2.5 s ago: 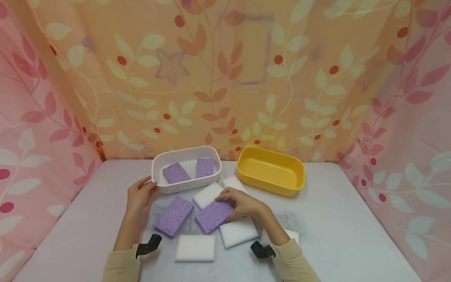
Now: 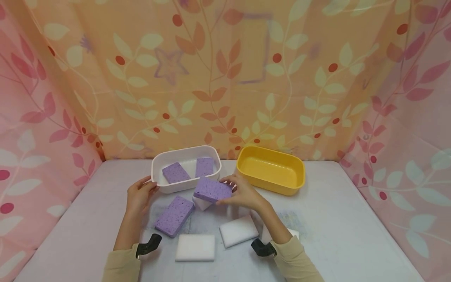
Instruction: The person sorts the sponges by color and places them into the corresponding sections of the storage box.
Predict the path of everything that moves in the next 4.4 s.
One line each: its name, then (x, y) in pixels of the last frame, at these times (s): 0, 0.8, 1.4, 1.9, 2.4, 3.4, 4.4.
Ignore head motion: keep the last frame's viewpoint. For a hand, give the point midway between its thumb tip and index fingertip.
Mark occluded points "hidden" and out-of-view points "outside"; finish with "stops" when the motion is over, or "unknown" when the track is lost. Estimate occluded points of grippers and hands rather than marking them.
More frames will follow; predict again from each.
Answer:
purple sponge: (213, 190) (210, 177) (208, 168) (204, 161) (203, 157) (203, 157) (202, 164)
right hand: (218, 195) (213, 181) (211, 172) (207, 165) (206, 160) stops

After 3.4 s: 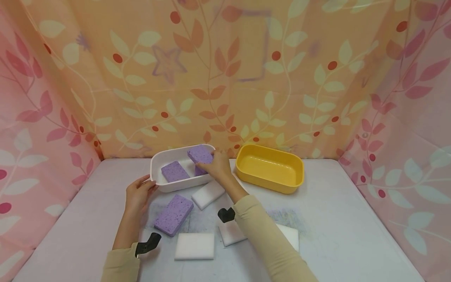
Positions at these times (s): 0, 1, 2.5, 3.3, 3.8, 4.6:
right hand: (203, 160) (203, 160) (185, 182) (178, 196) (176, 204) (176, 209)

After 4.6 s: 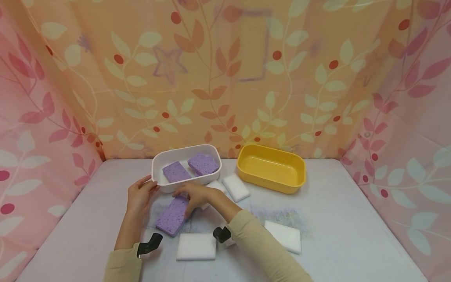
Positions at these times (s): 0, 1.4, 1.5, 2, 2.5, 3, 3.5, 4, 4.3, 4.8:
purple sponge: (175, 215) (173, 217) (174, 216) (180, 213) (182, 208) (182, 204) (181, 199) (180, 192) (180, 187) (179, 178)
right hand: (177, 209) (178, 214) (179, 213) (186, 210) (188, 206) (189, 203) (187, 199) (186, 194) (185, 189) (183, 180)

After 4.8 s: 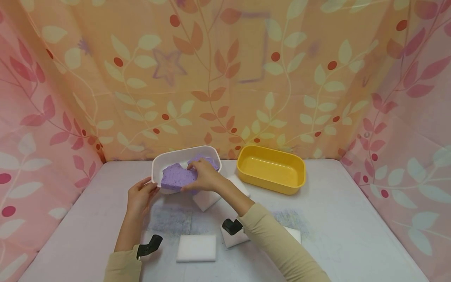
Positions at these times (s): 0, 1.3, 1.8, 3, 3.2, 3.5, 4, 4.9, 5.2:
purple sponge: (179, 179) (173, 166) (171, 163) (172, 169) stops
right hand: (183, 181) (176, 170) (173, 168) (172, 165) (173, 164) (175, 163) (184, 161) (203, 158) (210, 158)

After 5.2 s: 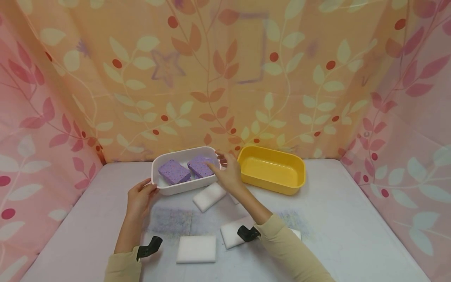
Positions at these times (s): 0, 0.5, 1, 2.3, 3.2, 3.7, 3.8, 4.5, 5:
left hand: (151, 182) (151, 183) (151, 182) (151, 182) (151, 183) (149, 183) (148, 182) (153, 177) (164, 175)
right hand: (209, 158) (220, 158) (232, 160) (265, 164) (294, 165) (301, 167) (302, 167) (305, 171) (305, 174)

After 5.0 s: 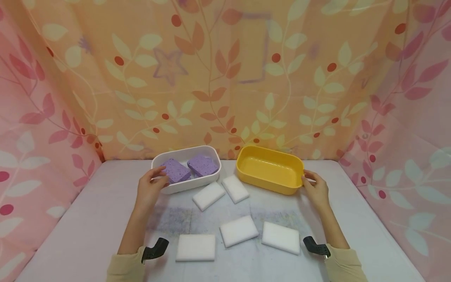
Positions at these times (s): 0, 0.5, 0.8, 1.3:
left hand: (164, 173) (180, 176) (188, 184) (197, 202)

